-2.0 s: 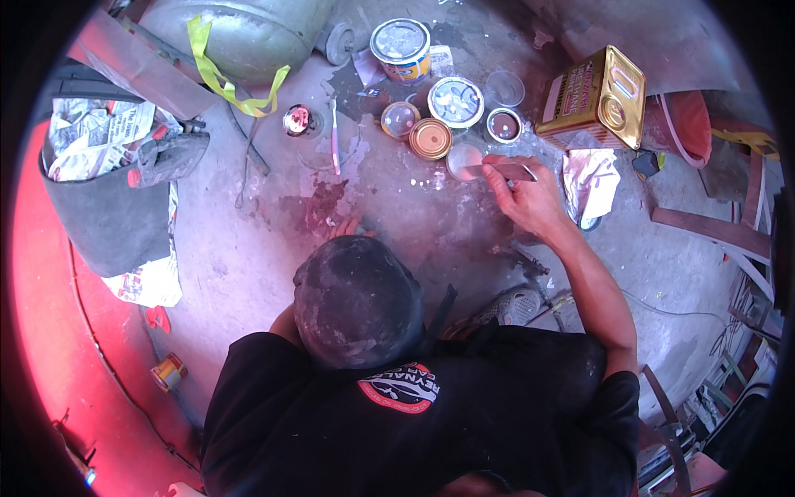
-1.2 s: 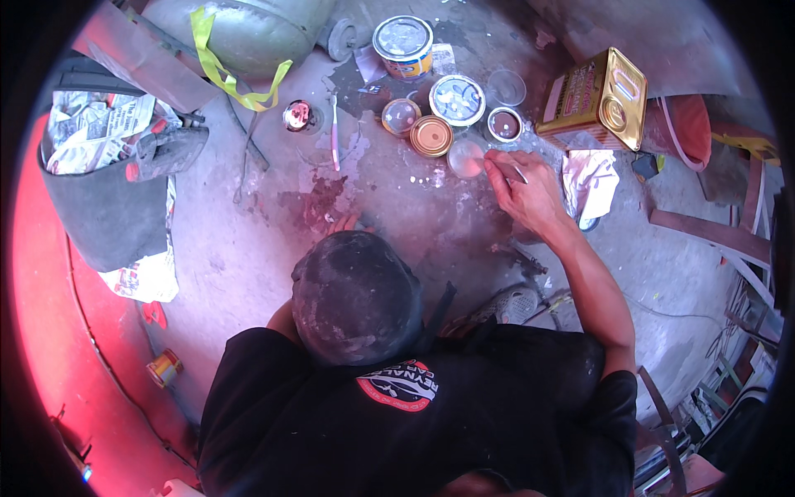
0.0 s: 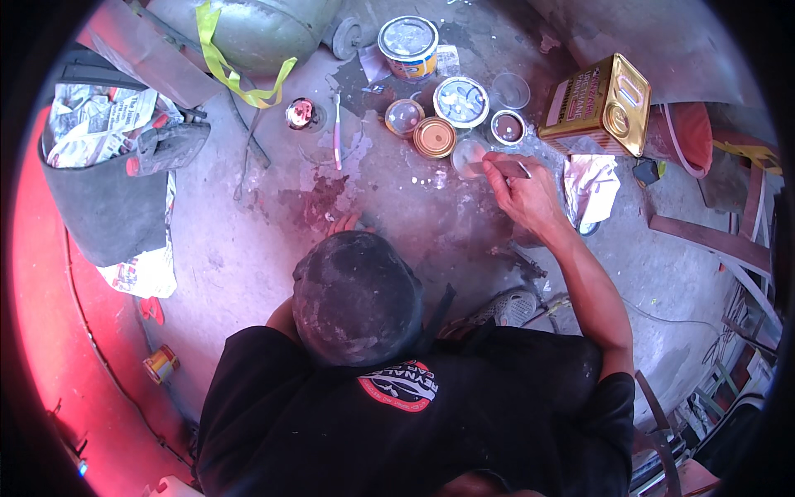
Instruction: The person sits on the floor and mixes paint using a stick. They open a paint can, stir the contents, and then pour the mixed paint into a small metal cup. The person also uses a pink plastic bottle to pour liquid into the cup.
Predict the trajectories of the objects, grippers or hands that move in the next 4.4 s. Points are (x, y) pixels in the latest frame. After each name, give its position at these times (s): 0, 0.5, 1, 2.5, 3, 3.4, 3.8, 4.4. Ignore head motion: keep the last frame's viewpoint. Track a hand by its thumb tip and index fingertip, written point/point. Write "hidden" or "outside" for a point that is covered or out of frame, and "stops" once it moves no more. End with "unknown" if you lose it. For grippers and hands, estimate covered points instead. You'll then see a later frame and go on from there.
right hand: (488, 167)/(487, 162) (490, 165)/(489, 160) (489, 164)/(489, 159) (493, 160)/(493, 153) (497, 157)/(496, 150) stops

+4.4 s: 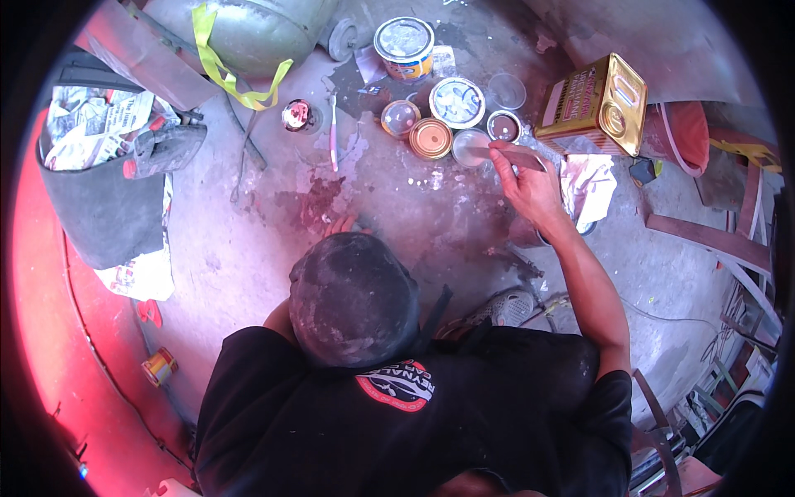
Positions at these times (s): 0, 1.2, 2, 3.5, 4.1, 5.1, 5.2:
flat metal stirring stick: (509, 157) (507, 156) (560, 157) (510, 192) stops
left hand: (368, 239)/(357, 220) (366, 247)/(365, 229) (460, 189)/(465, 169) (378, 243)/(372, 225) stops
right hand: (495, 154)/(494, 150) (493, 157)/(494, 150) (607, 159)/(589, 153) (492, 190)/(492, 178) stops

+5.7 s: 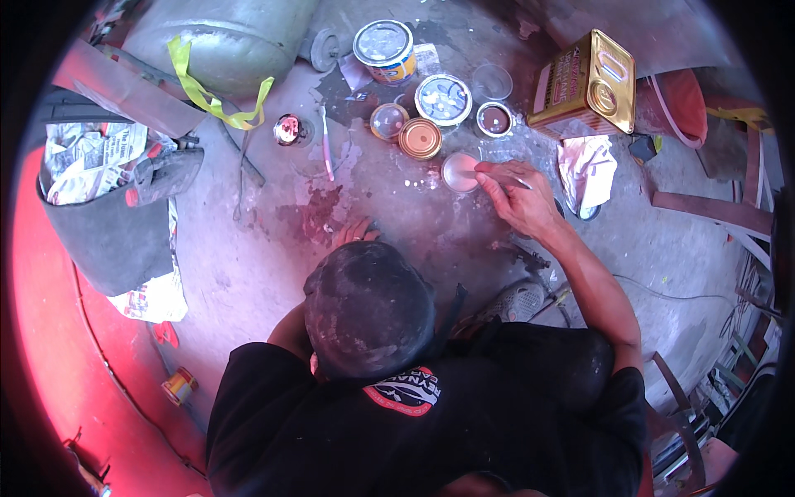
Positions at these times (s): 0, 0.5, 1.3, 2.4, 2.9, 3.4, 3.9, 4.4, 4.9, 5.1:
flat metal stirring stick: (504, 179) (500, 177) (528, 158) (559, 150) (563, 148) (556, 147) (556, 147) (555, 146) (537, 153) (507, 176)
right hand: (482, 181)/(481, 174) (483, 180)/(480, 171) (521, 150)/(521, 149) (612, 135)/(591, 138) (612, 134)/(591, 136) (601, 133)/(583, 136) (595, 132)/(578, 135) (594, 129)/(577, 133) (549, 144)/(536, 148) (494, 178)/(490, 169)

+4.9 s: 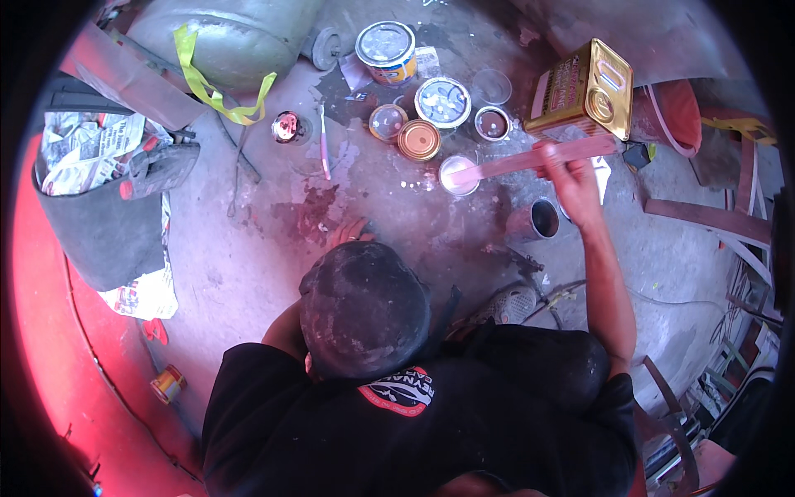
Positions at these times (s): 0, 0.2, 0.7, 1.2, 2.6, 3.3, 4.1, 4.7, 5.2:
flat metal stirring stick: (534, 158) (505, 180) (505, 182) (518, 165) (534, 159) (541, 158) (541, 174) (542, 172) (539, 167)
white-spattered paint can lid: (442, 102) (442, 102) (442, 102) (442, 102) (442, 102) (442, 102) (450, 103) (424, 70) (379, 47)
left hand: (373, 247)/(372, 238) (374, 247)/(371, 238) (374, 247)/(371, 238) (374, 249)/(371, 239) (374, 248)/(371, 239) (372, 234)/(367, 222) (451, 124)/(434, 80) (442, 90)/(410, 45) (384, 77)/(343, 55)
right hand: (546, 150)/(533, 153) (492, 181)/(488, 172) (487, 184)/(487, 172) (508, 165)/(506, 158) (527, 155)/(523, 153) (523, 161)/(521, 156) (525, 176)/(519, 171) (524, 172)/(519, 166) (522, 167)/(514, 165)

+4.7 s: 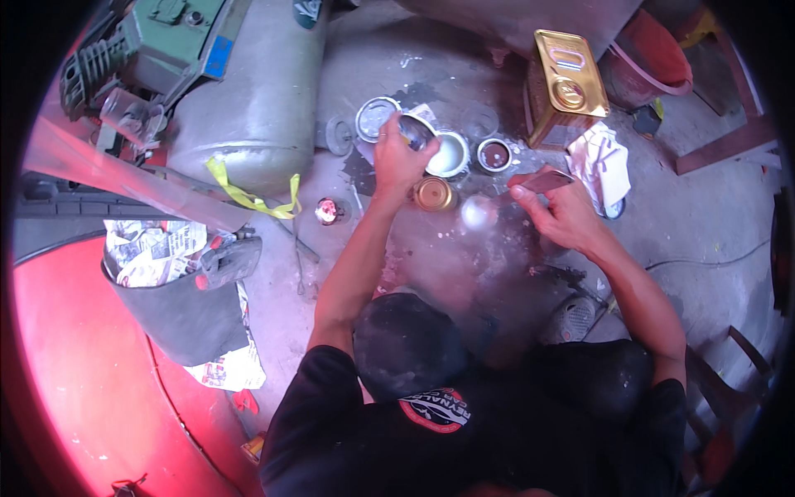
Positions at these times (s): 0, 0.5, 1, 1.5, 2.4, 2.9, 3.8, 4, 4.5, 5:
white-spattered paint can lid: (416, 130) (378, 122) (378, 122) (378, 122) (445, 148) stops
left hand: (437, 143)/(396, 114) (391, 146)/(351, 138) (365, 149)/(362, 151) (372, 142)/(379, 141) (447, 167)/(441, 166) (438, 160)/(433, 155) (404, 191)/(398, 160) (405, 163)/(400, 139) (389, 146)/(365, 118) (391, 138)/(383, 96)

